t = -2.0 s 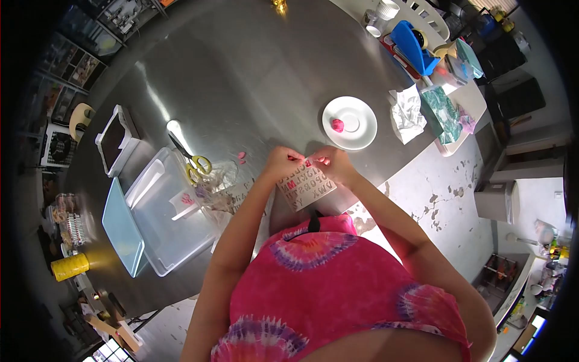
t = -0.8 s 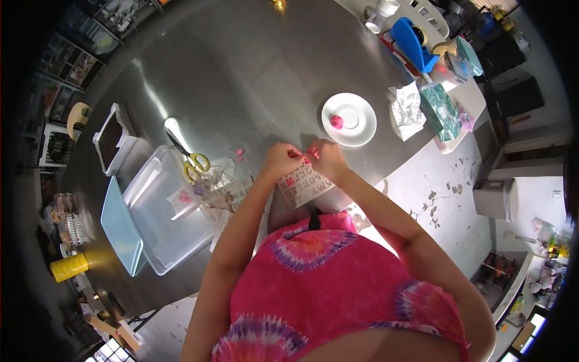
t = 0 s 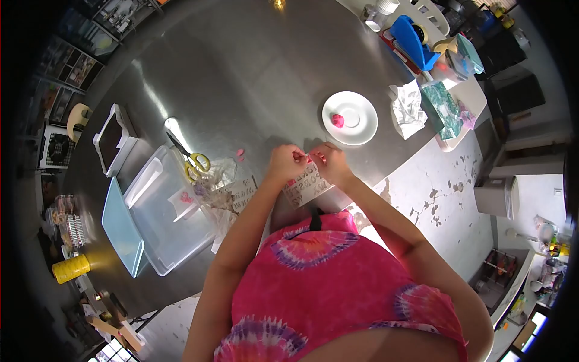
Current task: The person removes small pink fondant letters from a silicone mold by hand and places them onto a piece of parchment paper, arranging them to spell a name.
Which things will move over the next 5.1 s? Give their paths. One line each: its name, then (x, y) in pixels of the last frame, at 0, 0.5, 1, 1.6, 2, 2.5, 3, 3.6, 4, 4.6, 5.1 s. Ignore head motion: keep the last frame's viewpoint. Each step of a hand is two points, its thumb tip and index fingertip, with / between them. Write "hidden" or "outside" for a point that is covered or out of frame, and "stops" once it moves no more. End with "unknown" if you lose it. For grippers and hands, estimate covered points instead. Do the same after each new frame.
right hand: (314, 158)/(312, 156) (312, 165)/(312, 161) (308, 164)/(309, 159) (314, 164)/(315, 157) (325, 155)/(324, 152) (344, 120)/(340, 117) (349, 121)/(344, 112) (314, 158)/(315, 156) (315, 162)/(316, 160) (312, 162)/(316, 160) (309, 160)/(314, 158)

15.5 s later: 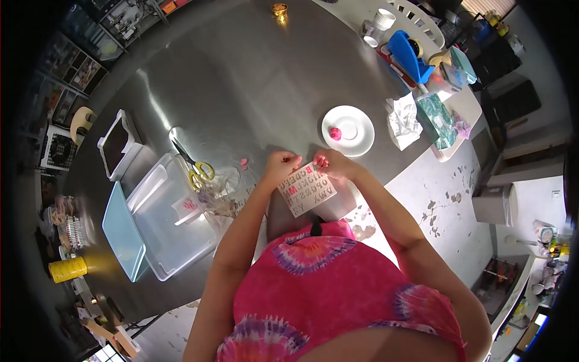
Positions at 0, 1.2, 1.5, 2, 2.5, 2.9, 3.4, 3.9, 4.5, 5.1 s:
pink fondant letter M: (292, 190) (294, 190) hidden hidden hidden hidden hidden (290, 191) (196, 196) (184, 223)
small lump of pink fondant: hidden hidden hidden hidden hidden (271, 196) (279, 217) (278, 215) (199, 219) (184, 236)
left hand: (301, 158)/(299, 162) (290, 180)/(293, 185) (291, 183)/(292, 181) (288, 184)/(282, 174) (287, 187)/(283, 179) (281, 188)/(282, 186) (272, 189)/(296, 198) (267, 188)/(292, 192) (187, 199)/(199, 194) (178, 219)/(189, 222)
right hand: (317, 170)/(316, 164) (301, 194)/(300, 181) (296, 191)/(299, 182) (298, 197)/(294, 188) (298, 197)/(296, 191) (297, 195)/(296, 188) (294, 201)/(290, 191) (292, 199)/(292, 179) (286, 199)/(285, 184) (288, 193)/(283, 186)

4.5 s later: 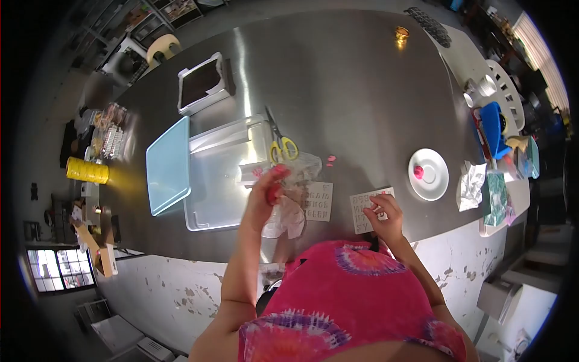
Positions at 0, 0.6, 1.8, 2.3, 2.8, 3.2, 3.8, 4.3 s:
pink fondant letter M: (280, 170) (247, 188) (214, 200) (216, 175) (236, 156) (234, 155) (241, 149) (241, 147)
sheet of white parchment paper: (222, 138) (222, 138) (218, 176) (224, 166) stops
small lump of pink fondant: (272, 193) (240, 199) hidden hidden hidden hidden hidden hidden
left hand: (271, 169)/(283, 169) (243, 182)/(252, 189) (215, 205)/(220, 198) (218, 178)/(222, 173) (236, 163)/(238, 158) (235, 162)/(238, 158) (241, 156)/(235, 157) (237, 152)/(233, 156)
right hand: (364, 212)/(371, 198) (365, 207)/(365, 198) (224, 149)/(220, 149) (233, 146)/(232, 141) (239, 153)/(230, 143) (236, 157)/(233, 152) (247, 143)/(244, 142) (244, 145)/(241, 145)

